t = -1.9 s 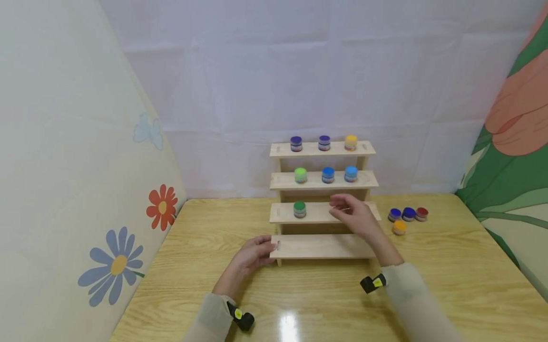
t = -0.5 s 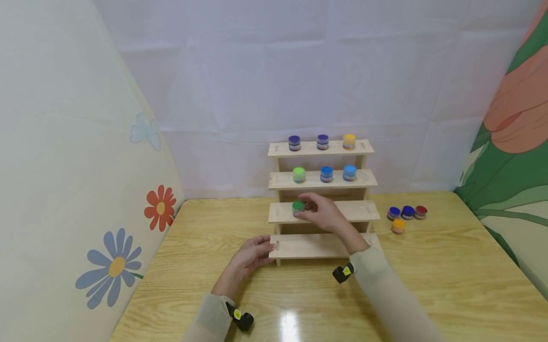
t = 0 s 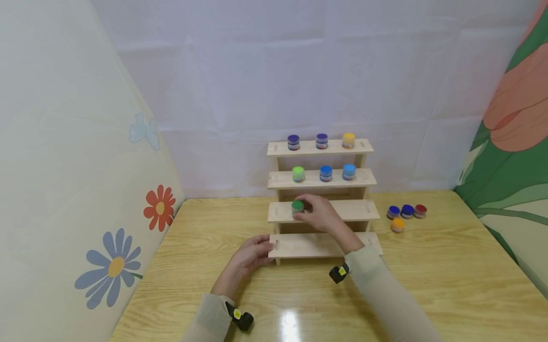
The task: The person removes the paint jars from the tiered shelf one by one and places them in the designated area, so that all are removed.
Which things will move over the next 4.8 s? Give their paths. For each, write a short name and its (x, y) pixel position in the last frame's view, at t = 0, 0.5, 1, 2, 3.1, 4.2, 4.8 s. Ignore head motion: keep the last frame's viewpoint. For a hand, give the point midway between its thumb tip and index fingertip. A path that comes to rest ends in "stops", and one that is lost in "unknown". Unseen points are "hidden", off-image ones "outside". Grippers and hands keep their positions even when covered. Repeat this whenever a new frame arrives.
dark green paint jar: (298, 207) (302, 207) (318, 206) (376, 212) (411, 218) (414, 223) (413, 223)
right hand: (276, 207) (279, 204) (296, 203) (352, 210) (389, 213) (391, 218) (390, 219)

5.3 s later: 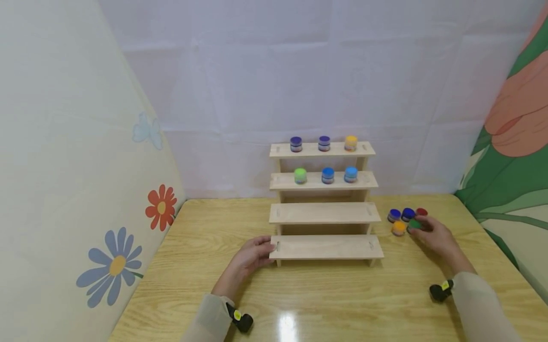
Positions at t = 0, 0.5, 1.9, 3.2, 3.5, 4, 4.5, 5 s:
light blue paint jar: (350, 175) (350, 175) (350, 175) (353, 173) (362, 176) (381, 182) (401, 191) (417, 203)
right hand: (393, 221) (390, 194) (341, 171) (332, 172) (339, 174) (357, 178) (376, 187) (392, 200)

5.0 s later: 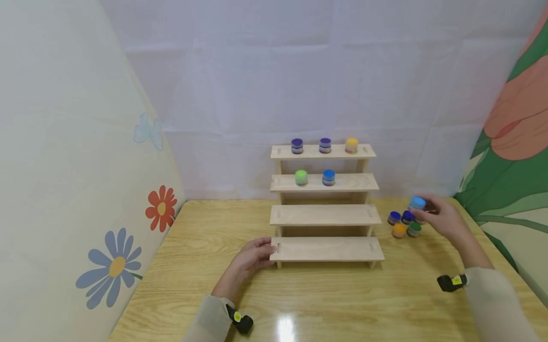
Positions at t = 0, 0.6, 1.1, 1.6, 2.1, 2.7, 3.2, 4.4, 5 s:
light blue paint jar: (417, 205) (430, 218) (431, 224) stops
right hand: (392, 202) (405, 214) (408, 218) (407, 221) (406, 223) (407, 223) (409, 205) (356, 176) (335, 175)

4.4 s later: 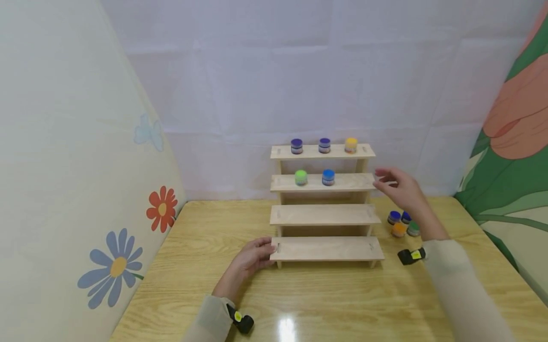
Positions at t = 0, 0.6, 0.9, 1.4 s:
right hand: (355, 175) (335, 174) (326, 172) (318, 172)

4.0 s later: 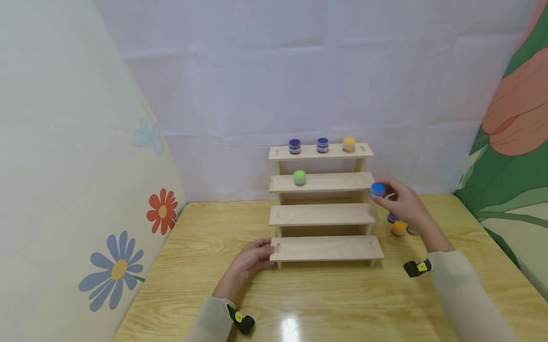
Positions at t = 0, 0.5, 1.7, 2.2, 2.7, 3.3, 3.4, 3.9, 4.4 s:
medium blue paint jar: (378, 192) (389, 201) (412, 229) (412, 239) (409, 245) stops
right hand: (354, 189) (365, 199) (388, 226) (389, 236) (386, 241) (385, 243) (385, 243) (382, 222) (357, 200)

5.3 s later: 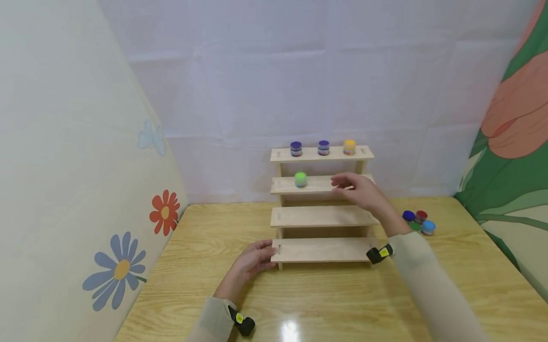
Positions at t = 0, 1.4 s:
right hand: (314, 184) (283, 176)

